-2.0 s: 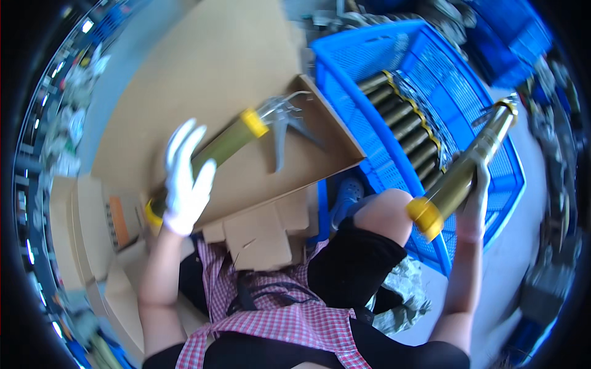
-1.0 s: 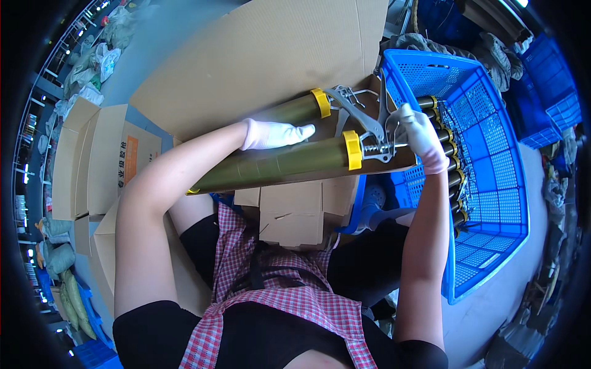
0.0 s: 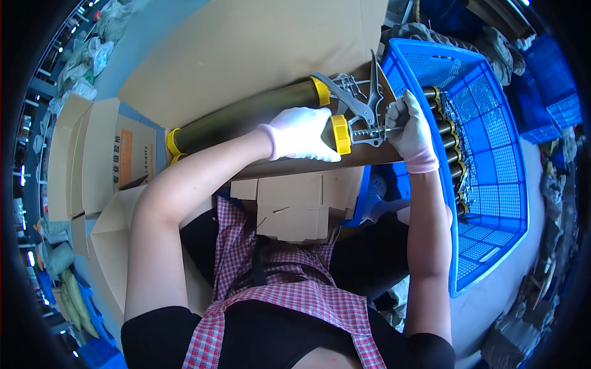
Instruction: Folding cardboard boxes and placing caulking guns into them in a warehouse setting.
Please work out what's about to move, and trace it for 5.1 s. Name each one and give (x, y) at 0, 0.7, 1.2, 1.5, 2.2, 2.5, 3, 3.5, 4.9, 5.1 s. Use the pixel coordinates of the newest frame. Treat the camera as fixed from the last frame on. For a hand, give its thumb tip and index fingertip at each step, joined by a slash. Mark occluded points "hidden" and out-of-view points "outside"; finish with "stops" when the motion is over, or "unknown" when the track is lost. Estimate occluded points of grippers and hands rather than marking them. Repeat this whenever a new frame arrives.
olive caulking gun with yellow caps: (286, 150) (285, 150) (288, 148) (287, 140) (291, 128) (291, 128) (291, 128) (291, 128) hidden hidden
long flat cardboard box with lid: (277, 125) (277, 125) (277, 125) (277, 125) (277, 125) (277, 125) (277, 125) (277, 125) (297, 129) (295, 129)
black plastic nozzles: hidden hidden hidden hidden hidden hidden (376, 292) (438, 249) hidden hidden
left hand: (335, 159)/(322, 128) (333, 119)/(331, 125) (327, 123)/(330, 119) (273, 128)/(274, 107) (253, 116)/(260, 89) (239, 108)/(244, 86) (236, 96)/(239, 79) (406, 291)/(434, 215) (229, 177)/(224, 148) (177, 169)/(167, 141)
right hand: (409, 90)/(405, 104) (348, 108)/(373, 115) (343, 102)/(375, 104) (344, 97)/(368, 106) (395, 268)/(396, 264) (377, 282)/(381, 280) (375, 287)/(376, 287) (421, 259)/(463, 230) (415, 134)/(417, 102) (421, 154)/(417, 103)

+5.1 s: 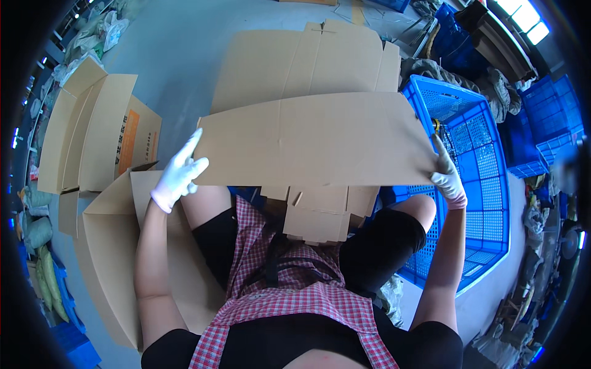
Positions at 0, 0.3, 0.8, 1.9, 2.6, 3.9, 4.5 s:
long flat cardboard box with lid: (314, 143) (313, 141) (306, 140) (307, 144) (298, 121) (158, 304) (188, 290)
large open cardboard carton: (139, 254) (139, 254) (139, 254) (139, 254) (139, 254) (139, 254) (134, 282)
left hand: (203, 161)/(196, 130) (215, 175)/(214, 141) (227, 182)/(216, 162) (236, 177)/(229, 168) (259, 127)/(246, 117) (120, 309)/(129, 307) (146, 280)/(158, 281)
right hand: (432, 179)/(429, 137) (422, 175)/(421, 154) (391, 186)/(397, 159) (364, 166)/(361, 155) (348, 115)/(339, 94) (197, 331)/(171, 339) (202, 317)/(192, 324)

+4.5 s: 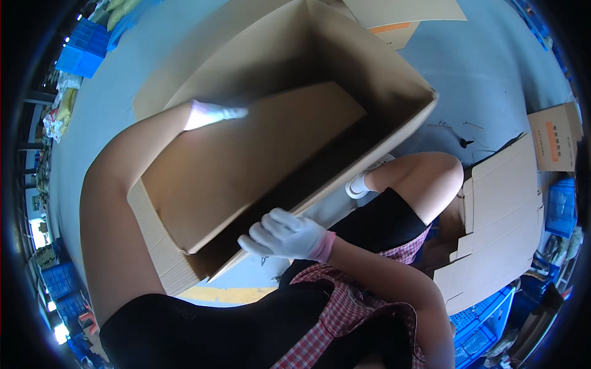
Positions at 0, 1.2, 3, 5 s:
long flat cardboard box with lid: (249, 161) (313, 174) hidden hidden
long flat cardboard box with lid: hidden hidden (492, 256) (471, 247)
large open cardboard carton: (282, 138) (312, 143) (333, 138) (333, 138)
left hand: (243, 116)/(245, 125) (326, 192)/(326, 173) (441, 266)/(462, 275) (496, 68)/(509, 68)
right hand: (270, 236)/(255, 232) (301, 248)/(281, 247) (445, 276)/(452, 269) (504, 291)/(517, 284)

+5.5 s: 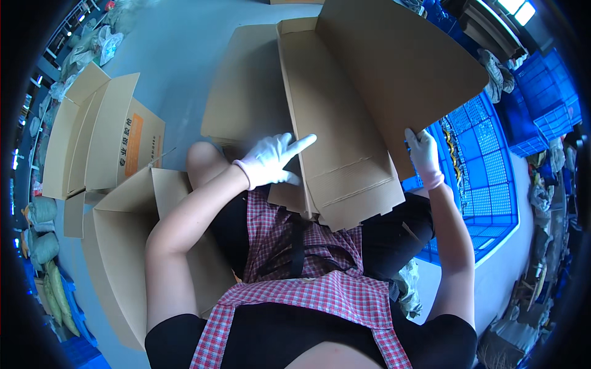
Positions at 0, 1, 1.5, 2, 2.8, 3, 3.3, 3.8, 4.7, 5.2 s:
long flat cardboard box with lid: (342, 125) (328, 105) (330, 97) (316, 112) (348, 118) (341, 115) (342, 115) (361, 107) (333, 118) (334, 126)
olive caulking gun with yellow caps: hidden hidden hidden hidden (434, 195) (440, 186) (485, 168) (356, 120) (334, 112) (341, 108)
left hand: (288, 173)/(307, 139) (281, 178)/(283, 162) (332, 156)/(340, 127) (277, 171)/(277, 161) (351, 184)/(352, 158) (348, 171)/(344, 162) (358, 157)/(351, 154) (388, 117)/(375, 107) (335, 126)/(339, 104) (348, 120)/(345, 104)
right hand: (407, 130)/(405, 132) (372, 162)/(370, 152) (361, 130)/(374, 117) (343, 140)/(358, 123) (426, 183)/(428, 191) (437, 180)/(435, 187) (490, 164)/(478, 161) (370, 173)/(383, 135) (425, 90)/(416, 92) (427, 91)/(425, 90)

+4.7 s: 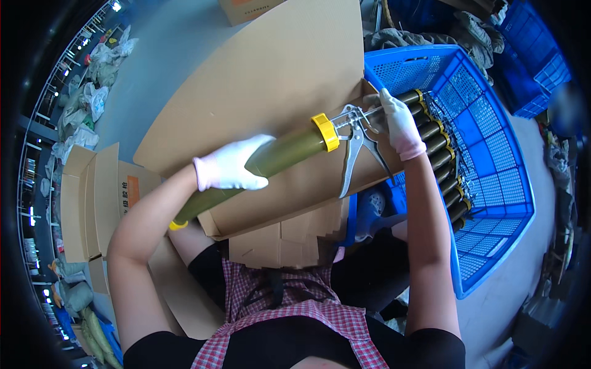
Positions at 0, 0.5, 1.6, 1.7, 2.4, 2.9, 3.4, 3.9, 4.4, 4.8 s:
long flat cardboard box with lid: (282, 157) (287, 163) (288, 148) (293, 146) (273, 154) stops
olive caulking gun with yellow caps: (272, 157) (280, 149) (269, 129) stops
olive caulking gun with yellow caps: hidden hidden (446, 169) (460, 162) (359, 256) (359, 270) (303, 138) (286, 165) (290, 174) (287, 175)
left hand: (266, 181)/(275, 147) (284, 166)/(286, 141) (247, 201)/(250, 166) (250, 198)/(253, 166) (405, 80)/(399, 73) (418, 102)/(412, 73) (250, 181)/(260, 137) (295, 147)/(297, 147) (339, 141)/(343, 140) (299, 174)/(295, 154)
right hand: (382, 93)/(374, 96) (386, 91)/(385, 89) (441, 160)/(440, 165) (465, 152)/(456, 156) (454, 140)/(420, 126) (431, 25)/(403, 23) (464, 79)/(451, 64) (343, 128)/(369, 124) (334, 127)/(369, 121) (335, 130)/(373, 103)

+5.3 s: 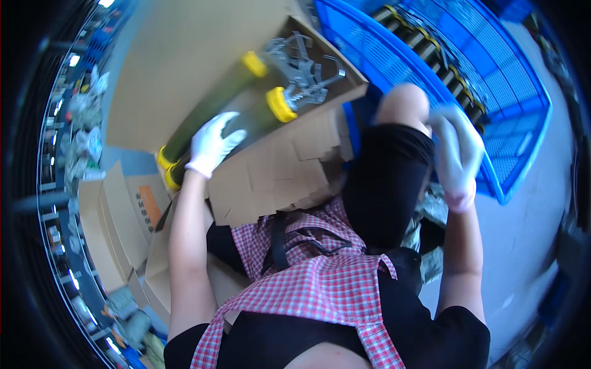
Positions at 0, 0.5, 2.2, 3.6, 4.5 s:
long flat cardboard box with lid: (240, 111) (240, 111) (240, 111) (234, 123) (235, 119)
left hand: (246, 132)/(236, 115) (205, 118)/(199, 106) (366, 211)/(369, 171) (185, 193)/(172, 170) (190, 187)/(178, 176)
right hand: (428, 131)/(423, 128) (417, 212)/(423, 213) (419, 221)/(420, 212) (356, 88)/(347, 44) (362, 77)/(358, 56)

